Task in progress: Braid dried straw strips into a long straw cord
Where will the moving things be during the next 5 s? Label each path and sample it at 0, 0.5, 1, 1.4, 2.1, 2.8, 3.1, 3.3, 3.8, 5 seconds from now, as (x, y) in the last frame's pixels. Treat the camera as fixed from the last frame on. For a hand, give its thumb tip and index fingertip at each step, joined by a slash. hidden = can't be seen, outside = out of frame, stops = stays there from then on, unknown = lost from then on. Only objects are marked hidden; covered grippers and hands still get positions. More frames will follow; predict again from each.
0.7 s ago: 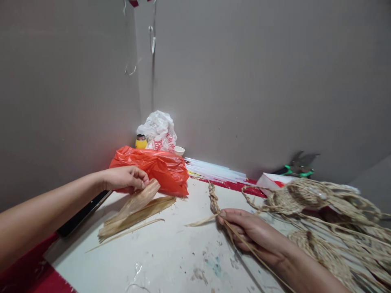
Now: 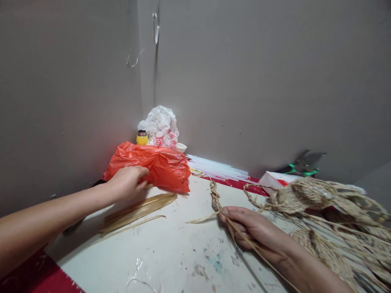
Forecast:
pale flat straw strip: (148, 186) (129, 190) stops
thin straw strip: (131, 226) (155, 222) (124, 198) (149, 230) (181, 232) (184, 238) (182, 238) (183, 238) (184, 238) (183, 246)
wide golden straw husk: (138, 212) (138, 212) (138, 212) (138, 212) (138, 212) (138, 212) (138, 210) (136, 215) (149, 197) (137, 223)
left hand: (150, 186)/(146, 188) (152, 219)/(154, 224) (148, 189)/(148, 188) (182, 207)/(180, 202) (212, 215)/(209, 216) (145, 187)/(140, 189) (145, 201)/(146, 201) (142, 203)/(145, 205) (154, 186)/(152, 186) (138, 216)/(141, 213)

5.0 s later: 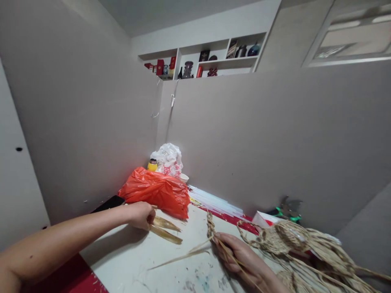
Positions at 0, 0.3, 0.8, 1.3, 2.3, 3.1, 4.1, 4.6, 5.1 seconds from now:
thin straw strip: (180, 257) (179, 258) (178, 258) (174, 257) (171, 258) (168, 259) (176, 255) (172, 257) (168, 260)
wide golden straw husk: (152, 225) (152, 207) (165, 216) (208, 242) (208, 245) (205, 249) (175, 246) (159, 245) (159, 245)
narrow golden straw strip: hidden hidden hidden hidden hidden hidden (211, 248) (216, 251) (190, 233)
left hand: (146, 228)/(149, 227) (153, 205)/(154, 202) (172, 207)/(168, 203) (209, 228)/(200, 222) (211, 233)/(203, 228) (211, 238)/(203, 235) unknown
right hand: (214, 234)/(220, 245) (214, 235)/(218, 244) (214, 233)/(222, 243) (214, 234)/(219, 240) (210, 232)/(219, 240) (206, 233)/(215, 241) (214, 234)/(226, 242) stops

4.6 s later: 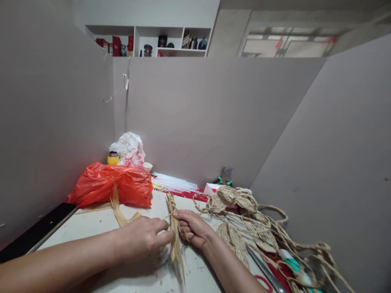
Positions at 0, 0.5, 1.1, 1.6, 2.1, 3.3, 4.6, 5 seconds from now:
thin straw strip: (133, 254) (128, 259) (137, 249) (135, 252) (139, 248) hidden hidden hidden
narrow golden straw strip: (173, 232) (146, 226) (131, 225) (149, 239) (137, 229) (148, 239) (157, 233) (151, 255)
left hand: (158, 238)/(165, 235) (154, 203)/(153, 200) (147, 210)/(144, 206) (159, 223)/(159, 224) (166, 210)/(162, 208) (174, 216)/(175, 222) (147, 222)/(147, 228) (169, 220)/(166, 222)
right hand: (173, 216)/(182, 218) (173, 215)/(180, 218) (173, 215)/(180, 218) (174, 214)/(183, 218) (173, 217)/(178, 221) (173, 211)/(177, 222) stops

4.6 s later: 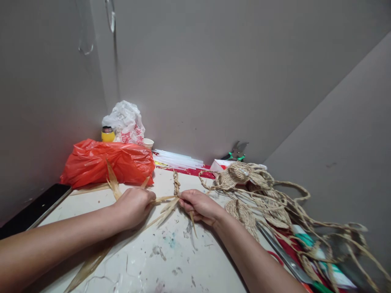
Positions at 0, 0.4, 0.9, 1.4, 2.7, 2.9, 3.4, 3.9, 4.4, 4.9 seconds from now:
narrow golden straw strip: (160, 214) (154, 236) (160, 239) (146, 229) (134, 247) (142, 225) (137, 234) hidden hidden hidden
left hand: (148, 203)/(149, 209) (173, 202)/(170, 203) (174, 203)/(170, 204) (171, 189)/(171, 192) (177, 206)/(179, 204) (171, 192)/(172, 188) (176, 197)/(176, 204) (174, 195)/(173, 202) (176, 198)/(172, 205) (175, 199)/(174, 207)
right hand: (177, 196)/(183, 204) (177, 195)/(181, 204) (177, 190)/(182, 202) (176, 193)/(181, 203) (173, 197)/(184, 204) (174, 196)/(181, 202) (175, 198)/(180, 204) (172, 198)/(184, 205) (178, 203)/(179, 209) (176, 201)/(175, 211)

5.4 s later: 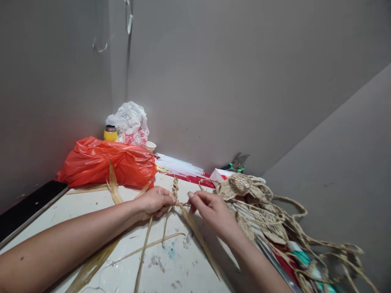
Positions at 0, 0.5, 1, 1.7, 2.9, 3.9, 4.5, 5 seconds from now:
left hand: (180, 202)/(173, 206) (178, 206)/(175, 212) (175, 214)/(178, 216) (172, 203)/(174, 209) (177, 210)/(172, 215) (180, 210)/(171, 211) (170, 201)/(166, 206) (128, 190)/(127, 193)
right hand: (184, 200)/(189, 216) (175, 201)/(180, 215) (173, 203)/(183, 215) (175, 205)/(176, 212) (178, 210)/(184, 223) (175, 202)/(183, 213) (176, 205)/(183, 213) (176, 205)/(184, 214)

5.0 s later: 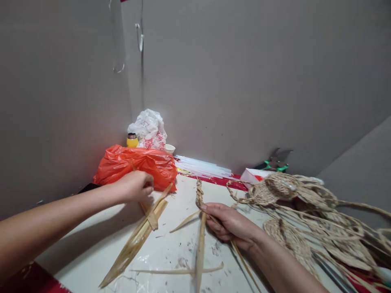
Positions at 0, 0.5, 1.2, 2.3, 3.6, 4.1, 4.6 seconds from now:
tapered straw strip: (160, 200) (166, 196) (152, 173) (192, 208) (160, 225) (154, 231) (167, 203)
left hand: (152, 190)/(150, 193) (162, 199)/(162, 200) (151, 179)/(154, 177) (200, 215)/(197, 215) (201, 205)/(196, 205) (199, 207)/(199, 208) (205, 220)/(203, 213)
right hand: (200, 206)/(210, 216) (200, 206)/(210, 216) (200, 206)/(209, 215) (203, 204)/(209, 213) (199, 200)/(207, 212) (197, 202)/(200, 214) (198, 208)/(206, 216)

